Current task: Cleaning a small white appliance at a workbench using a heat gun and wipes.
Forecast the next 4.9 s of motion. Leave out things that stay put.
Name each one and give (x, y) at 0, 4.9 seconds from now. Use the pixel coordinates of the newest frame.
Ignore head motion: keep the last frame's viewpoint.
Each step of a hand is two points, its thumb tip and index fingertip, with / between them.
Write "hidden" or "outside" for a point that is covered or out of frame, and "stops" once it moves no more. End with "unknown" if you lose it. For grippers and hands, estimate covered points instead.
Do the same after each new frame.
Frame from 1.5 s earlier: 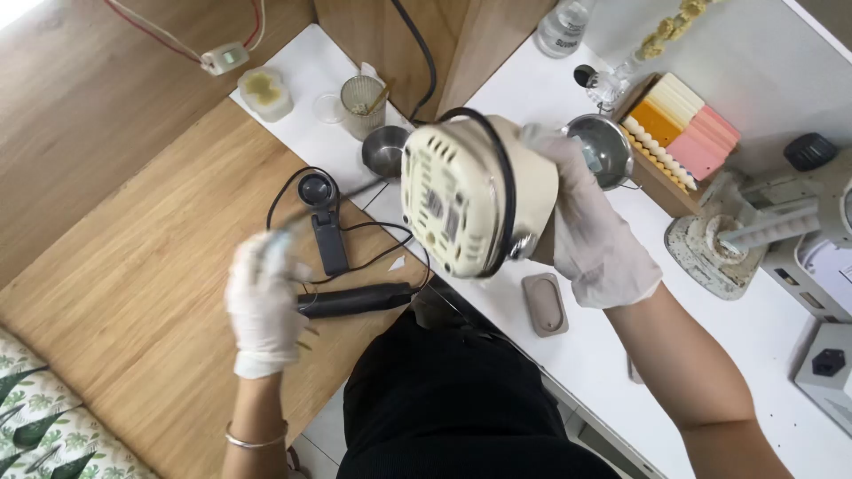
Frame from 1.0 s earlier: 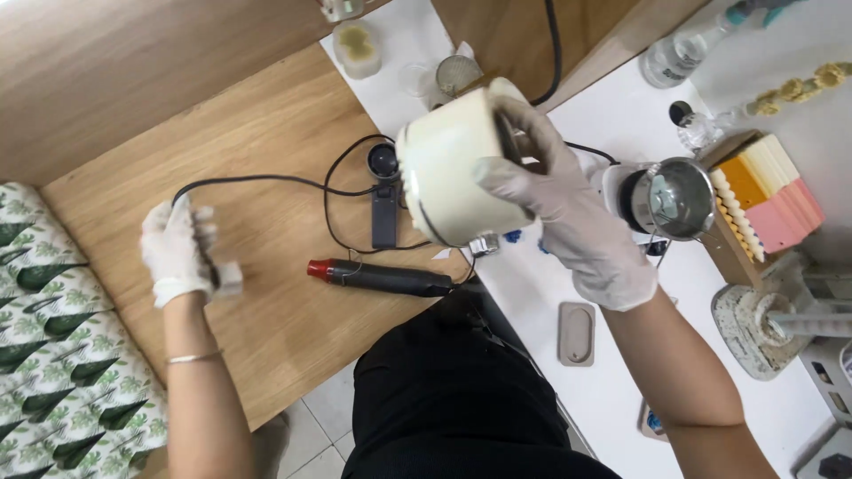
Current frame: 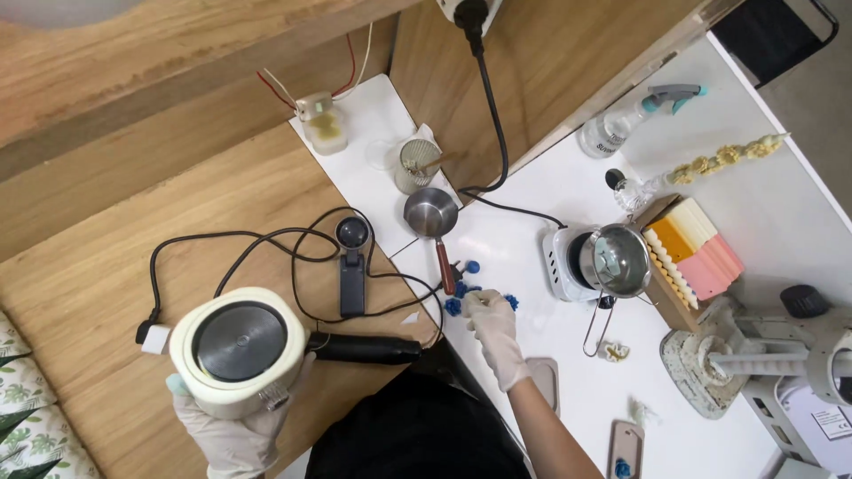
right hand: (465, 296)/(466, 301) (405, 13)/outside

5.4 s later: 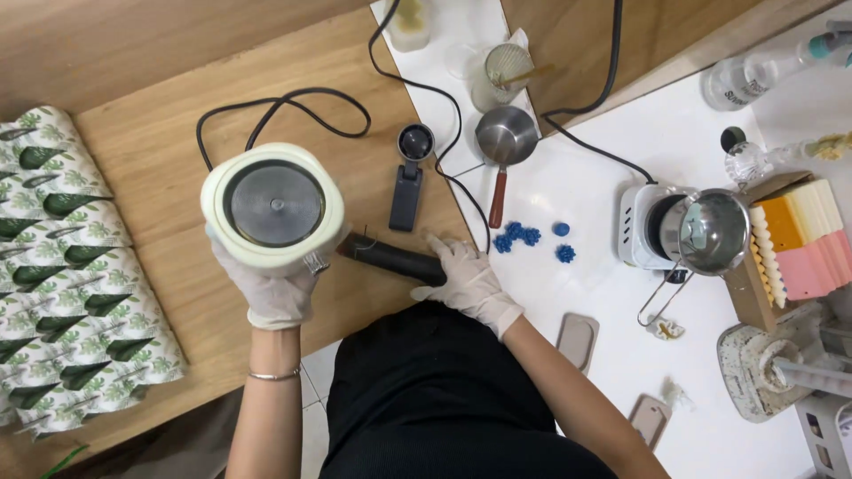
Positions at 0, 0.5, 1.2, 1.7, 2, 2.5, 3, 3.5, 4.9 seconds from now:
small cream electric hot plate: (274, 210) (326, 215) (328, 233) (392, 253) (392, 253) (392, 253) (374, 259) (379, 257) (376, 244)
black heat gun with red nozzle: (395, 259) (451, 279) (514, 302) (554, 347) (526, 296) (595, 341) (571, 313) (567, 331) (463, 238)
left hand: (204, 227)/(257, 181) (280, 218)/(322, 201) (298, 268)/(305, 253) (544, 361)/(571, 292) (551, 335)/(535, 298) (464, 348)/(462, 281) (399, 314)/(353, 227) (394, 303)/(355, 204) (378, 268)/(336, 210)
right hand: (413, 287)/(429, 238) (468, 322)/(487, 273) (550, 346)/(565, 302) (566, 385)/(586, 326) (686, 405)/(718, 386) (684, 329)/(650, 292) (645, 303)/(636, 261) (681, 325)/(633, 281) (497, 225)/(505, 188)

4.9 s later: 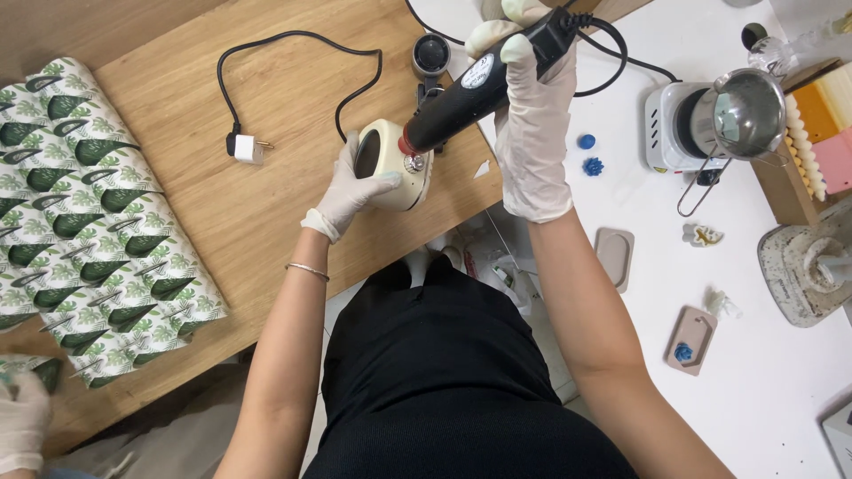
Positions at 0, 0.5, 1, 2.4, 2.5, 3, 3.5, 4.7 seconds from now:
small cream electric hot plate: (394, 166) (393, 166) (394, 169) (395, 170) (394, 174) (389, 184) stops
black heat gun with red nozzle: (479, 85) (472, 81) (452, 82) (449, 61) (451, 65) (442, 59) (420, 65) (457, 74)
left hand: (397, 180)/(352, 134) (395, 182)/(354, 136) (396, 186)/(355, 138) (389, 186)/(358, 140) (388, 191)/(358, 140) (386, 223)/(354, 144) stops
right hand: (513, 53)/(520, 22) (505, 43)/(493, 20) (467, 32)/(465, 17) outside outside outside (429, 2)/(416, 14) outside/(469, 3)

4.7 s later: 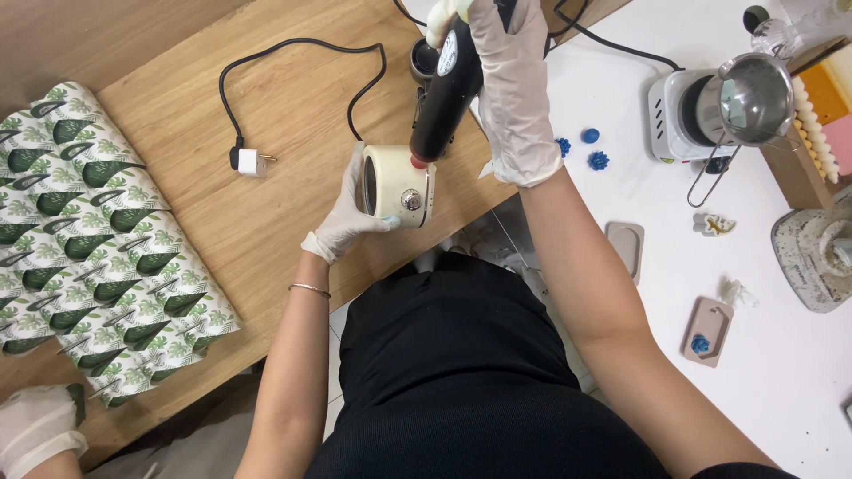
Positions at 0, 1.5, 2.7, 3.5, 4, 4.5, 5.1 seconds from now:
small cream electric hot plate: (397, 186) (375, 184) (394, 198) (364, 204) stops
black heat gun with red nozzle: (450, 82) (527, 113) (469, 106) stops
crumpled white wipe: (736, 291) (736, 291) hidden (388, 185) (384, 199) (378, 223) (393, 216)
left hand: (395, 229)/(360, 146) (380, 215)/(340, 147) (366, 225)/(368, 170) (369, 240)/(328, 169) (385, 234)/(317, 170) (389, 236)/(315, 170) (374, 232)/(312, 175)
right hand: outside/(460, 9) (509, 53)/(511, 49) (759, 304)/(761, 299) (400, 185)/(377, 162) (397, 201)/(396, 179) (400, 224)/(387, 216) (432, 204)/(423, 194)

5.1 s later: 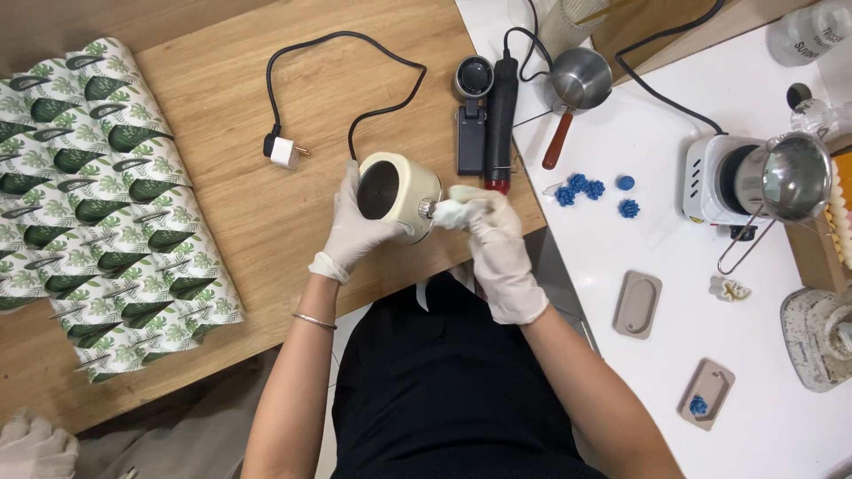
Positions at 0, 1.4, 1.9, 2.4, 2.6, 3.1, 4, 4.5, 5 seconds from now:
small cream electric hot plate: (398, 196) (374, 202) (377, 213) (384, 205) (381, 202) (380, 204) (386, 207) (384, 203) (380, 203)
crumpled white wipe: (451, 213) (370, 200) (370, 159) (429, 190) (390, 207) (379, 163) (403, 175) (418, 182) (418, 182)
left hand: (405, 229)/(349, 164) (379, 244)/(346, 165) (379, 265)/(338, 173) (394, 258)/(335, 165) (397, 242)/(339, 167) (399, 235)/(341, 165) (406, 237)/(350, 164) (398, 239)/(340, 167) (397, 238)/(340, 164)
right hand: (470, 210)/(463, 199) (380, 202)/(386, 182) (378, 152)/(383, 145) (443, 200)/(445, 179) (392, 221)/(389, 201) (379, 165)/(386, 159) (361, 167)/(362, 169) (443, 198)/(437, 177) (382, 203)/(392, 151)

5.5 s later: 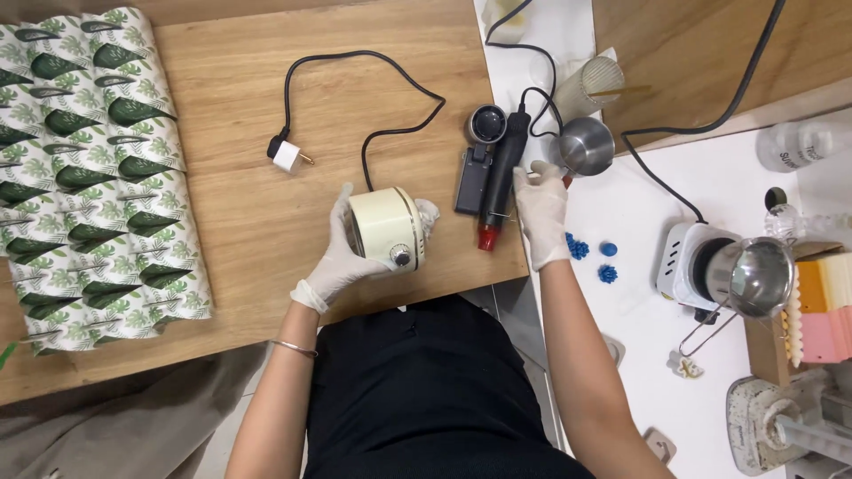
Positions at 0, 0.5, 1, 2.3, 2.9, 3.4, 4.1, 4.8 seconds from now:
small cream electric hot plate: (386, 230) (387, 237) (388, 235) (403, 238) (392, 235) (399, 234) (393, 227) (400, 242)
black heat gun with red nozzle: (503, 178) (515, 186) (545, 198) (411, 186) (409, 229) (414, 216) (443, 209) (438, 169)
left hand: (395, 269)/(346, 184) (398, 283)/(345, 192) (409, 284)/(340, 198) (418, 282)/(351, 195) (417, 275)/(349, 192) (419, 274)/(347, 191) (415, 274)/(344, 190) (415, 277)/(355, 203)
right hand: (516, 169)/(532, 163) (521, 147)/(534, 135) (589, 140)/(552, 109) (435, 115)/(415, 82) (419, 147)/(397, 123) (413, 146)/(388, 116) (465, 120)/(435, 97) (459, 88)/(430, 64)

